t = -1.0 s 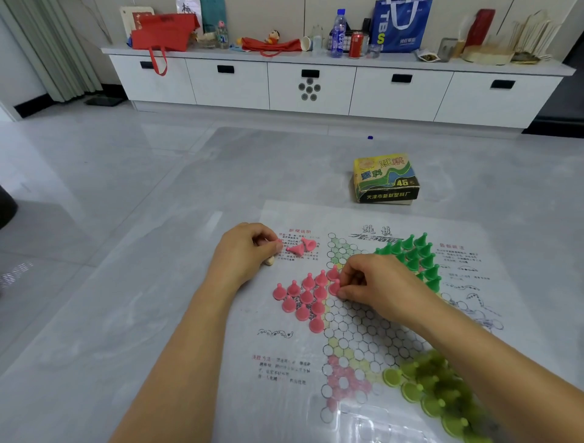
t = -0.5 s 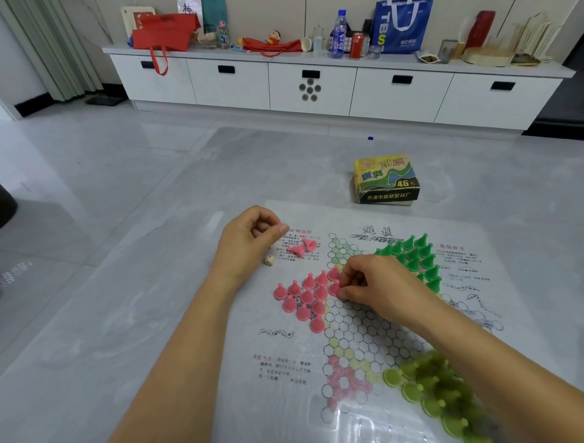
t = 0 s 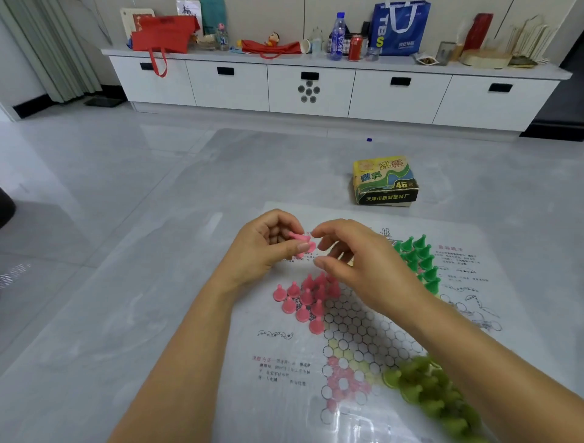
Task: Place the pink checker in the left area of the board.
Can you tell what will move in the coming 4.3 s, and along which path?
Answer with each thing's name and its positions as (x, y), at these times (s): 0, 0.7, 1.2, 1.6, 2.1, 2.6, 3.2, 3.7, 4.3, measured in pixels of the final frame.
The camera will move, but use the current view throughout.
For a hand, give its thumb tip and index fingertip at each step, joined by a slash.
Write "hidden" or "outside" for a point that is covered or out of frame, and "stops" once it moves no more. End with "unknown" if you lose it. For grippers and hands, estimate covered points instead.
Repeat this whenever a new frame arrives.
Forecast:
pink checker piece: (299, 237) (354, 275) (349, 304) (342, 307) (333, 304) stops
pink checker piece: (296, 251) (296, 251) (296, 251) (298, 251) (289, 236) (298, 238) (320, 250) (354, 267) (346, 318)
left hand: (309, 247)/(306, 235) (282, 219)/(284, 221) (291, 242)/(294, 236) (301, 252)/(300, 243) (289, 236)/(286, 231) (295, 237)/(298, 233) (319, 248)/(316, 243) (291, 225)/(295, 223) (286, 231)/(289, 232)
right hand: (312, 255)/(307, 235) (349, 272)/(347, 269) (341, 304)/(344, 299) (341, 312)/(340, 300) (326, 307)/(338, 305) (325, 307)/(339, 306) (322, 260)/(323, 243) (347, 264)/(350, 264) (339, 324)/(344, 311)

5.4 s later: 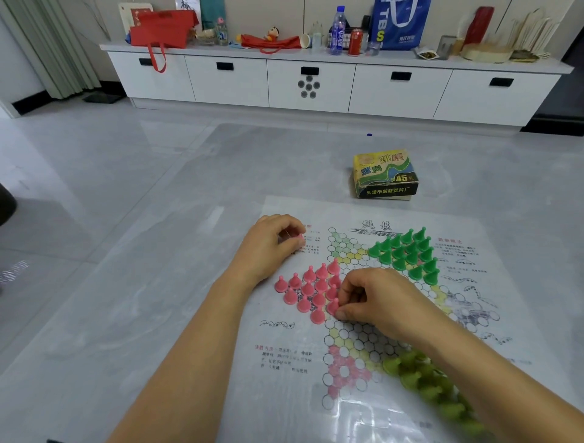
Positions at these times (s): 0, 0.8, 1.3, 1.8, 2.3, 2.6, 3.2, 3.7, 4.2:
pink checker piece: (302, 238) (307, 222) (346, 276) (343, 324) (334, 328) stops
small cream die: (271, 255) (271, 255) (271, 255) (271, 255) (271, 255) (271, 255) (271, 254) (290, 248) (398, 280)
left hand: (304, 236)/(305, 231) (312, 221)/(310, 219) (341, 274)/(348, 263) (273, 289)/(268, 271) (275, 290)/(270, 272) (272, 285)/(269, 275) (265, 253)/(276, 234) (289, 246)/(291, 241) (313, 265)/(317, 267)
right hand: (328, 311)/(337, 306) (341, 281)/(344, 270) (341, 276)/(345, 265) (336, 321)/(339, 314) (329, 321)/(337, 314) (324, 318)/(333, 313) (347, 307)/(353, 308) (371, 293)/(371, 288) (387, 278)/(374, 263)

